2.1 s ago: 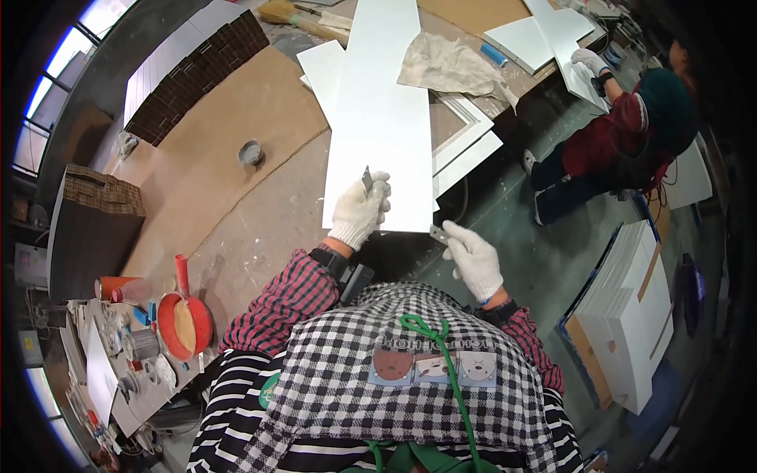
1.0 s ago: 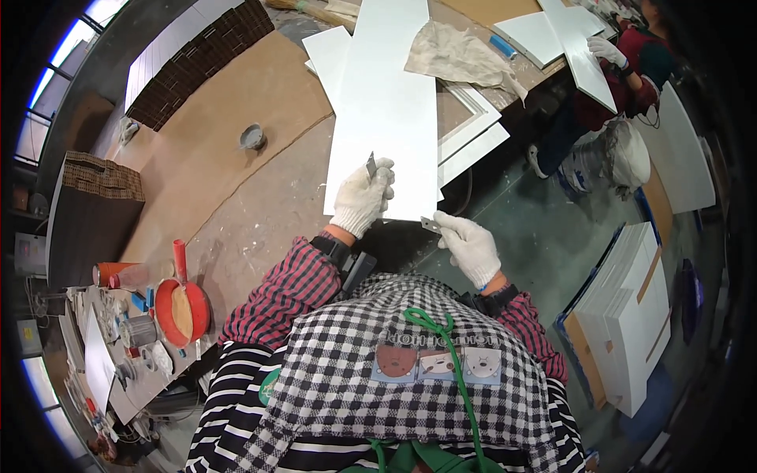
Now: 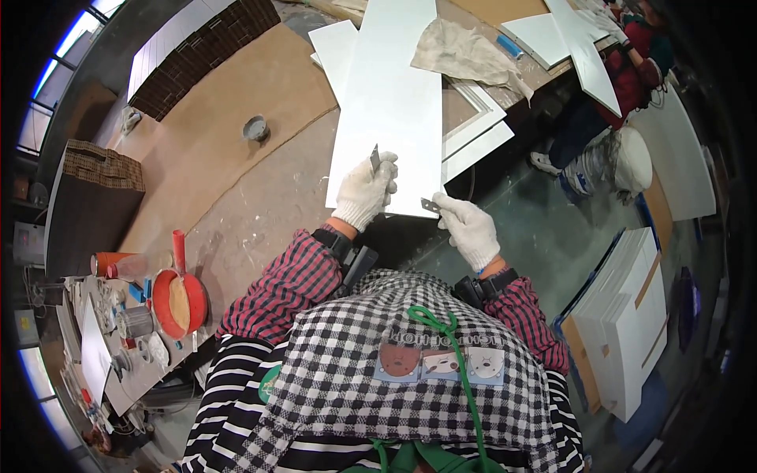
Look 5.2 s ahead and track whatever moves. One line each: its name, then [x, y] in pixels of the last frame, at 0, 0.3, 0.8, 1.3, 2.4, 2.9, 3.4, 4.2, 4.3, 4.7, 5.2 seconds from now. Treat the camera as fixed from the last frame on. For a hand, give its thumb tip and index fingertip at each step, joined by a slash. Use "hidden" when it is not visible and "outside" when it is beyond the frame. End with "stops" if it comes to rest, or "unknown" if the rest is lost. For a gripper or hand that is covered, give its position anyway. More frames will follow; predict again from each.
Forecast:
flat metal scraper blade with holes: [431, 206] [430, 202] [430, 208] [431, 210] [431, 208] [433, 211] [438, 251] [437, 209] [436, 209] [438, 211] [439, 219]
right hand: [443, 212]/[437, 200] [442, 211]/[435, 200] [442, 213]/[435, 201] [442, 214]/[435, 204] [442, 213]/[435, 200] [444, 217]/[437, 206] [450, 254]/[442, 244] [447, 218]/[442, 203] [446, 218]/[442, 201] [448, 220]/[442, 206] [448, 226]/[439, 213]

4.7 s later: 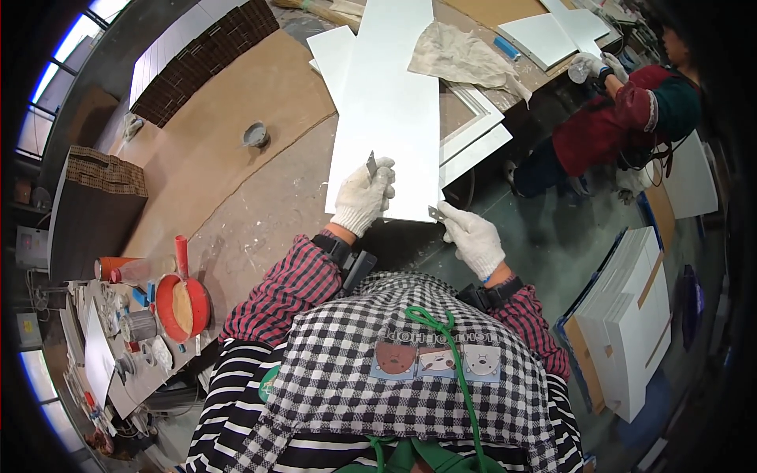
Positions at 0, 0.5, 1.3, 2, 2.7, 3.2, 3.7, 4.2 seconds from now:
flat metal scraper blade with holes: [436, 214] [437, 222] [445, 204] [442, 208] [421, 212] [423, 200] [421, 211] [426, 209]
narrow angled-tip utility blade: [371, 164] [370, 165] [370, 165] [366, 167] [352, 162] stops
left hand: [385, 169]/[393, 166] [385, 169]/[393, 166] [385, 168]/[391, 164] [383, 168]/[390, 167] [374, 164]/[379, 162] stops
right hand: [446, 223]/[440, 209] [447, 229]/[438, 216] [435, 215]/[443, 219] [449, 216]/[446, 214] [444, 215]/[432, 204] [440, 198]/[436, 194] [443, 214]/[440, 213] [448, 220]/[444, 218]

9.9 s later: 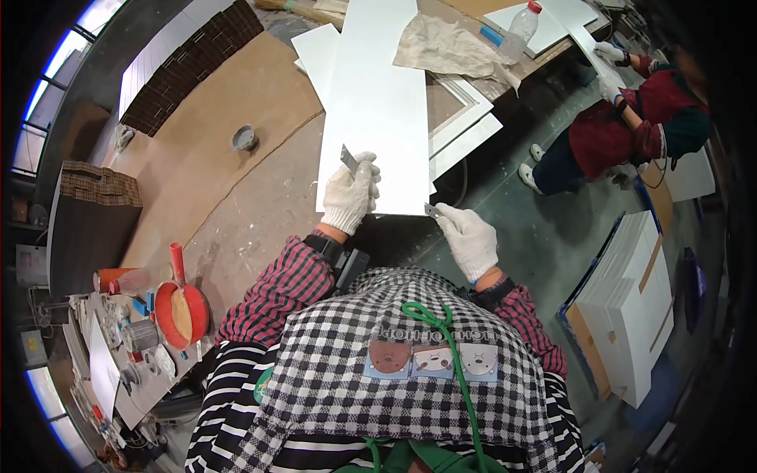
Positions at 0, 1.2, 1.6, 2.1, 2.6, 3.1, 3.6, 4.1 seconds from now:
flat metal scraper blade with holes: [433, 212] [434, 212] [430, 238] [435, 199] [456, 222] [411, 234] [344, 228] [279, 222]
narrow angled-tip utility blade: [349, 160] [353, 161] [352, 162] [352, 161] [362, 161] [330, 165] [257, 229] [449, 200]
left hand: [369, 161]/[371, 158] [370, 161]/[375, 159] [370, 163]/[376, 160] [370, 163]/[375, 159] [375, 162]/[383, 160] [352, 172]/[363, 171] [282, 233]/[303, 233] [382, 230]/[389, 219]
right hand: [441, 220]/[441, 207] [442, 217]/[443, 207] [437, 240]/[434, 229] [425, 209]/[431, 207] [444, 224]/[443, 228] [413, 243]/[413, 237] [290, 213]/[287, 205] [442, 219]/[431, 219]

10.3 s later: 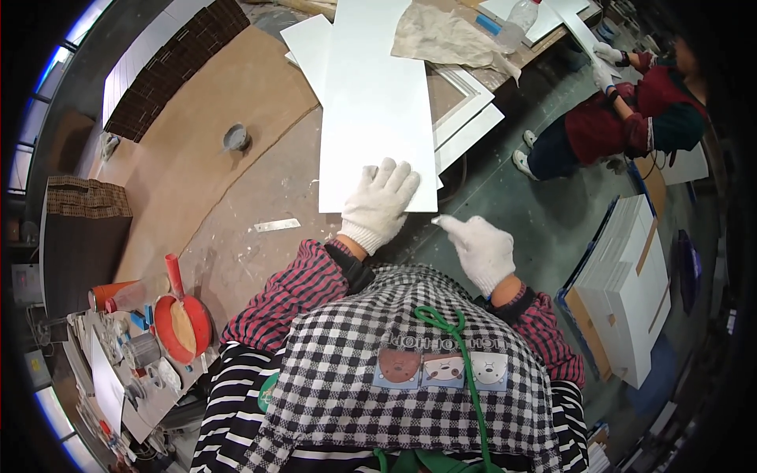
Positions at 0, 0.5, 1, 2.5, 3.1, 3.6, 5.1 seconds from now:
narrow angled-tip utility blade: [438, 221] [444, 205] [459, 214] [443, 219] [443, 215] [452, 219] [467, 220]
left hand: [400, 210]/[413, 178] [400, 210]/[413, 177] [400, 210]/[413, 178] [393, 214]/[407, 179] [395, 214]/[410, 178] [398, 211]/[412, 178] [327, 285]/[330, 274]
right hand: [458, 235]/[446, 225] [457, 224]/[447, 207] [468, 220]/[461, 220] [451, 226]/[442, 222] [455, 231]/[451, 210] [459, 235]/[458, 214] [466, 236]/[464, 216]

